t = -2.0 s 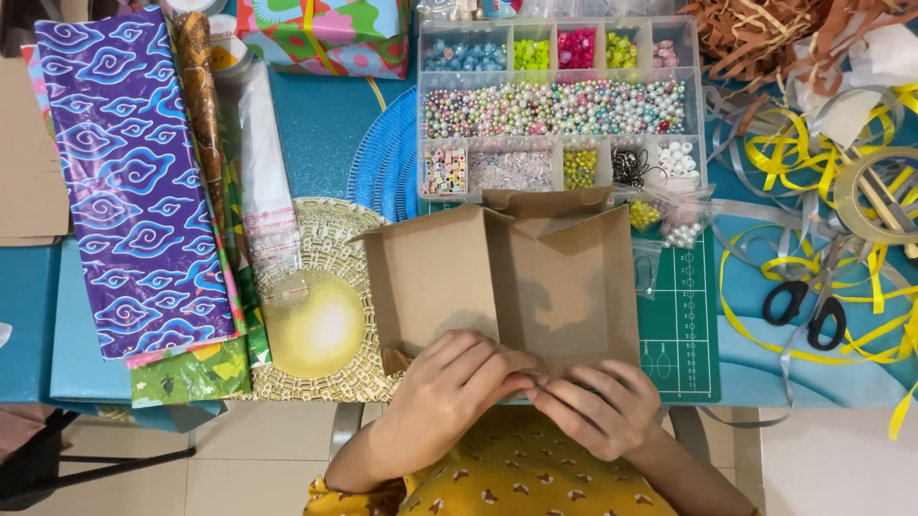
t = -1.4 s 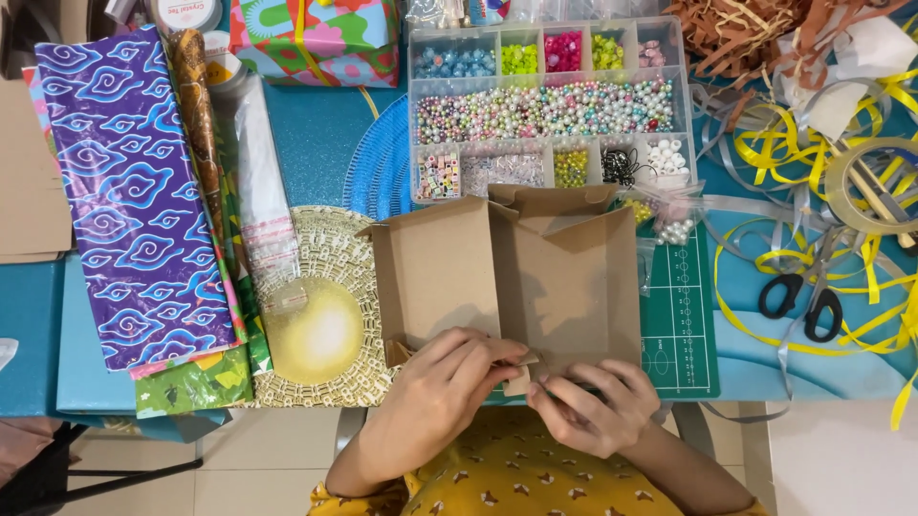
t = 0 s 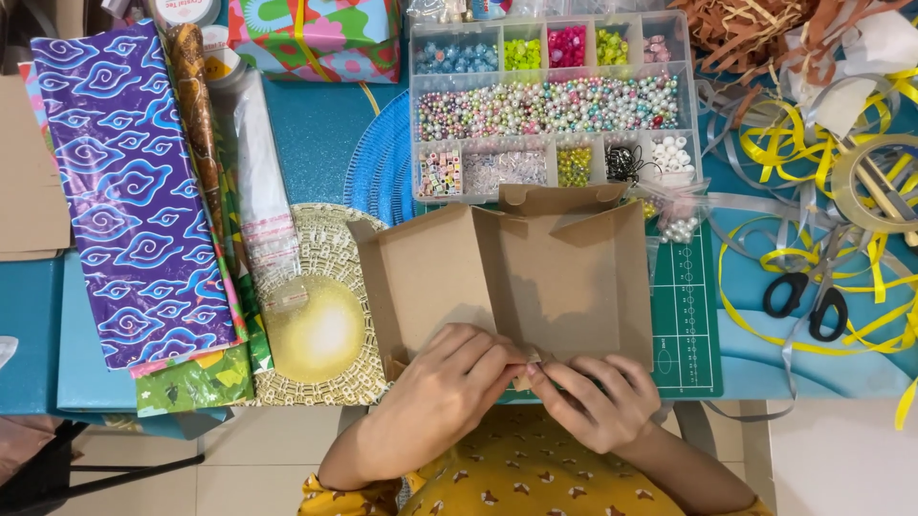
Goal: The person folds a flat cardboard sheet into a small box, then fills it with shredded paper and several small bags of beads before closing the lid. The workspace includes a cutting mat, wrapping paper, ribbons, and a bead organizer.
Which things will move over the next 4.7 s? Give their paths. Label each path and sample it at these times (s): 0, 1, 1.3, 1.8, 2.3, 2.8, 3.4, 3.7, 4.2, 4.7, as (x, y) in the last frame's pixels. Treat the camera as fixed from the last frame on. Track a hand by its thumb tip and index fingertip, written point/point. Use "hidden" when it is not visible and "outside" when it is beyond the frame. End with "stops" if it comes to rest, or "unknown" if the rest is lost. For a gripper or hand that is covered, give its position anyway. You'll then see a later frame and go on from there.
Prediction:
brown cardboard box: (499, 287) (515, 283) (514, 291) (512, 287) (522, 287) (526, 286) (523, 284) (524, 278) (514, 264) (494, 250)
left hand: (524, 374)/(514, 365) (423, 410)/(393, 335) (400, 380)/(388, 350) (396, 381)/(396, 369) (404, 383)/(401, 374) (409, 377)/(399, 376) (405, 381)/(411, 366) (384, 360)/(403, 354) (433, 343)/(410, 339) (516, 416)/(492, 374)
right hand: (533, 374)/(530, 369) (519, 374)/(538, 355) (417, 382)/(417, 350) (414, 401)/(416, 401) (412, 398)/(434, 405) (411, 387)/(434, 393) (430, 384)/(429, 378) (482, 380)/(500, 362) (508, 183)/(503, 49) (549, 123)/(537, 93)

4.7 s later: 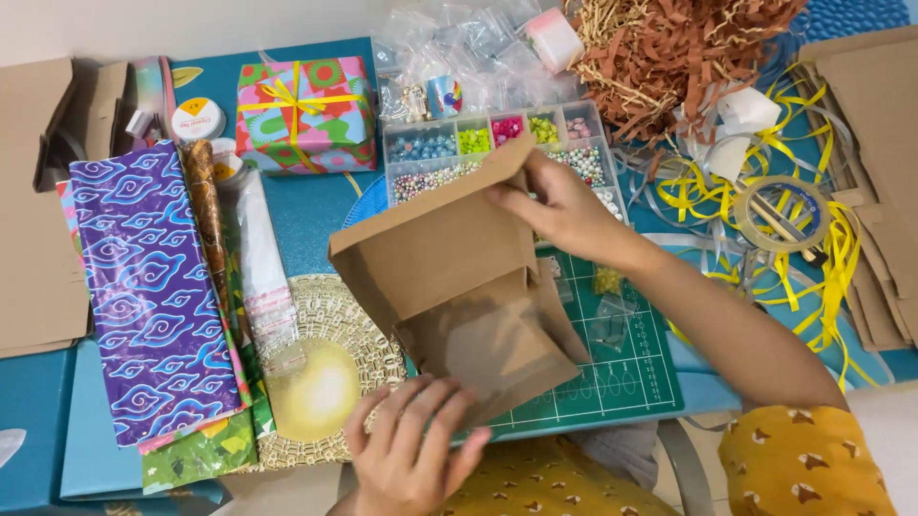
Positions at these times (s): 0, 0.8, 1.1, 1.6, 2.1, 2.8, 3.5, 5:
brown cardboard box: (459, 294) (510, 302) (506, 311) (507, 310) (505, 305) (505, 304) (503, 302) (491, 311)
left hand: (489, 430)/(467, 399) (459, 411)/(462, 388) (496, 410)/(481, 374) (515, 378)/(507, 383) (510, 377)/(503, 384) (515, 375)/(510, 381) (506, 374)/(512, 370) (417, 424)/(434, 406)
right hand: (491, 191)/(482, 169) (653, 327)/(675, 300) (579, 406)/(601, 392) (534, 412)/(531, 395) (528, 412)/(524, 395) (522, 396)/(529, 397) (521, 393)/(526, 395) (460, 439)/(458, 434)

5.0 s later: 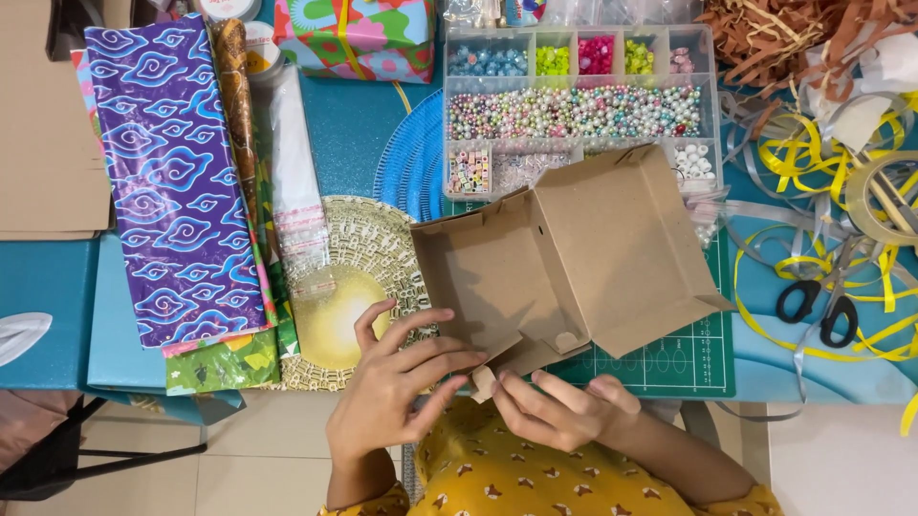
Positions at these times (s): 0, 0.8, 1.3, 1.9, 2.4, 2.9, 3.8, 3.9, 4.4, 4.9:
left hand: (463, 375)/(482, 359) (500, 410)/(491, 359) (504, 388)/(493, 352) (688, 344)/(689, 329) (679, 363)/(702, 345) (669, 357)/(692, 340) (679, 352)/(693, 328) (680, 355)/(694, 328) (681, 351)/(697, 325) (668, 342)/(662, 347)
right hand: (506, 397)/(502, 390) (513, 386)/(500, 367) (620, 382)/(621, 385) (716, 322)/(704, 313) (709, 345)/(701, 325) (685, 359)/(691, 344) (675, 355)/(683, 357) (676, 357)/(682, 360) (680, 356)/(686, 352) (676, 354)/(694, 331)

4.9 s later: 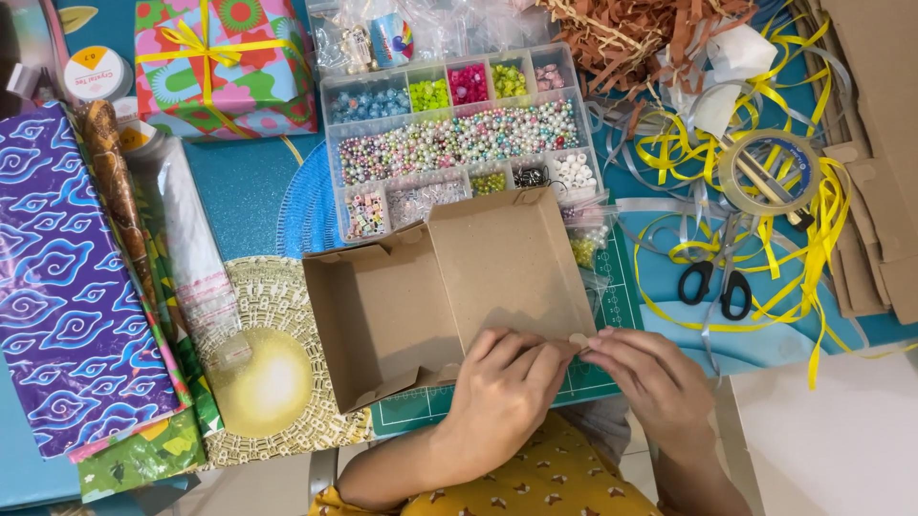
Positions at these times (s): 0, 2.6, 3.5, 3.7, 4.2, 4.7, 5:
brown cardboard box: (448, 297) (446, 276) (439, 276) (447, 270) stops
bunch of brown shredded paper: hidden hidden (443, 300) (415, 332) (432, 342) (424, 341) (431, 344)
left hand: (564, 352)/(559, 358) (378, 399)/(385, 343) (381, 386)/(355, 355) (402, 395)/(384, 377) (389, 394)/(391, 351) (369, 388)/(355, 330) (362, 416)/(340, 362)
right hand: (583, 359)/(592, 335) outside (503, 293)/(466, 233) (463, 362)/(425, 307) (457, 360)/(468, 340) (433, 368)/(411, 351) (447, 384)/(419, 347)

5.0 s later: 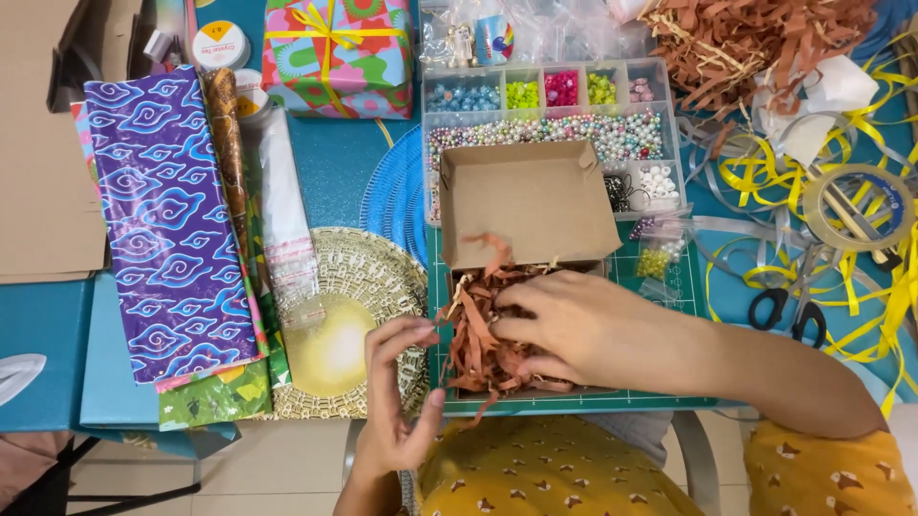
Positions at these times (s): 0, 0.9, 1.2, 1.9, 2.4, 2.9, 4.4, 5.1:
bunch of brown shredded paper: (505, 330) (522, 314) (534, 325) (536, 333) (533, 334) (529, 318) (521, 333) (525, 332)
left hand: (441, 385)/(427, 331) (550, 435)/(513, 356) (545, 427)/(498, 353) (558, 432)/(528, 363) (500, 414)/(489, 380) (479, 424)/(474, 373) (429, 388)/(427, 341) (512, 415)/(497, 376)
right hand: (517, 369)/(493, 331) (549, 374)/(540, 348) (576, 366)/(581, 360) (505, 291)/(484, 248) (497, 319)/(484, 310) (517, 385)/(500, 384) (510, 362)/(501, 317) (587, 362)/(572, 365)

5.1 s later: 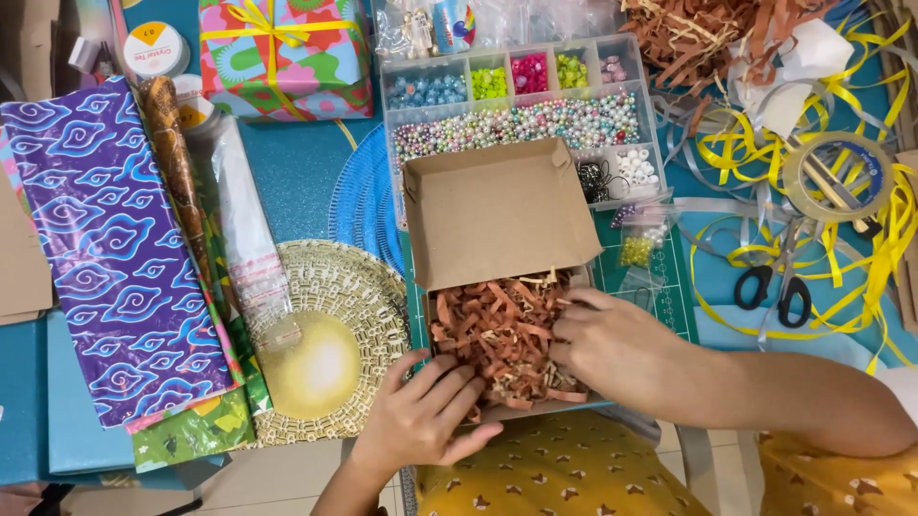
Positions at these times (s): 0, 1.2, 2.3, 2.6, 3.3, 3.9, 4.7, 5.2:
brown cardboard box: (502, 280) (438, 283) (449, 291) (451, 290) (456, 283) (452, 286) (463, 286) (465, 286)
bunch of brown shredded paper: (508, 341) (481, 349) stops
small bag of yellow beads: (637, 249) (637, 253) (507, 293) stops
small bag of white pearl beads: (656, 235) hidden (650, 242) (647, 240) (484, 333) (451, 313) stops
small bag of pink beads: (648, 216) (648, 216) (648, 216) (648, 216) (648, 216) (648, 216) (646, 263) (536, 331)
left hand: (500, 428)/(483, 387) (477, 440)/(329, 368) (479, 434)/(384, 329) (476, 437)/(381, 333) (474, 432)/(372, 326) (473, 430)/(368, 323) (478, 429)/(377, 324) (476, 426)/(380, 324)
right hand: (574, 363)/(558, 367) (641, 237)/(676, 209) (638, 220)/(646, 200) (647, 232)/(692, 192) (494, 329)/(483, 312) (482, 299)/(489, 262) (645, 275)/(642, 255) (579, 318)/(555, 334)

